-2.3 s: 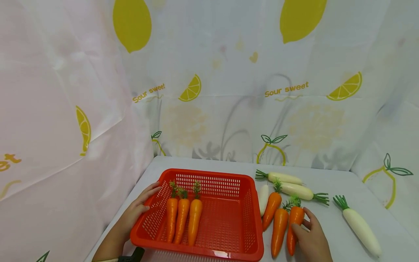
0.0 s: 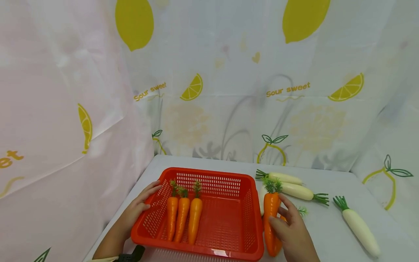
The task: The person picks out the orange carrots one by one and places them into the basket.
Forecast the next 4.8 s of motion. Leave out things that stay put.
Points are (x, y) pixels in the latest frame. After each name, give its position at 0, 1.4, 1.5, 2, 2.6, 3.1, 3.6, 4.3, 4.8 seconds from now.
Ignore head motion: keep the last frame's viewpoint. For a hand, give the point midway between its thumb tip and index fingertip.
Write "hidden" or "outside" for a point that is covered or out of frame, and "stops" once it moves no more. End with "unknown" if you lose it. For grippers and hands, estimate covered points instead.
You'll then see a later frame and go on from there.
orange carrot: (270, 218) (246, 211) (244, 211) (238, 209) (227, 207) (221, 202) (215, 202) (208, 207) (208, 216)
right hand: (270, 204) (245, 197) (243, 197) (237, 195) (225, 192) (217, 187) (211, 189) (213, 192) (213, 194)

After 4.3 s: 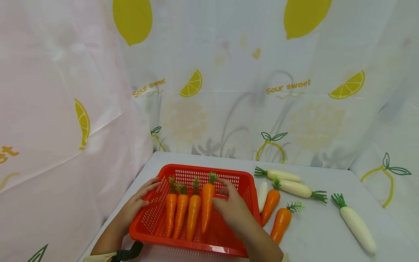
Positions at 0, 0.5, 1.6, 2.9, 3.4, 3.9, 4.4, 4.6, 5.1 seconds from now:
orange carrot: (207, 204) (207, 214) stops
right hand: (211, 189) (211, 192) (215, 193) (249, 191) (258, 196) (262, 202) (269, 207) (272, 209) (279, 213)

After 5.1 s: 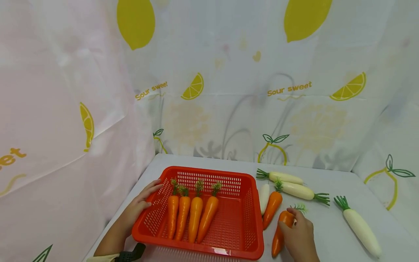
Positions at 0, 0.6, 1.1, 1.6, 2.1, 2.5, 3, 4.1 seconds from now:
orange carrot: (281, 230) (281, 229) (281, 231) (284, 231) (285, 231) (283, 230) (280, 228) (269, 218)
right hand: (281, 215) (277, 216) (279, 219) (283, 219) (284, 218) (280, 216) (277, 213) (266, 201)

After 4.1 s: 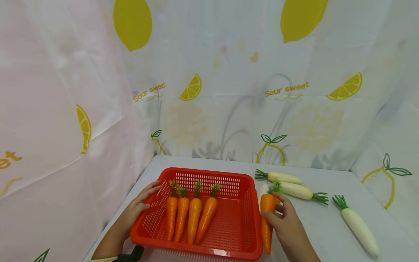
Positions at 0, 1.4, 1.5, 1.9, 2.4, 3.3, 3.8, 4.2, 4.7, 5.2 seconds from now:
orange carrot: (267, 218) (244, 210) (242, 210) (236, 207) (226, 209) (224, 221) stops
right hand: (265, 201) (242, 192) (240, 192) (233, 190) (222, 192) (223, 192) (223, 192) (222, 193) (226, 190) (235, 187)

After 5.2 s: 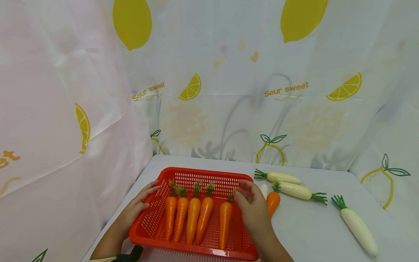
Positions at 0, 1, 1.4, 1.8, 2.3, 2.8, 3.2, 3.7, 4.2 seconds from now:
right hand: (234, 187) (255, 189) (259, 193) (262, 196) (263, 200) (265, 200) (266, 202) (267, 205) (270, 205)

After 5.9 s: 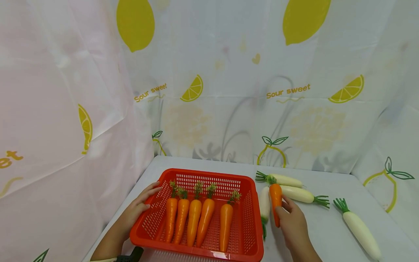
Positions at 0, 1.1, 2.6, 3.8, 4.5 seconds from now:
orange carrot: (276, 202) (267, 199) (251, 199) (234, 200) (212, 244)
right hand: (277, 201) (267, 197) (252, 198) (235, 198) (232, 202)

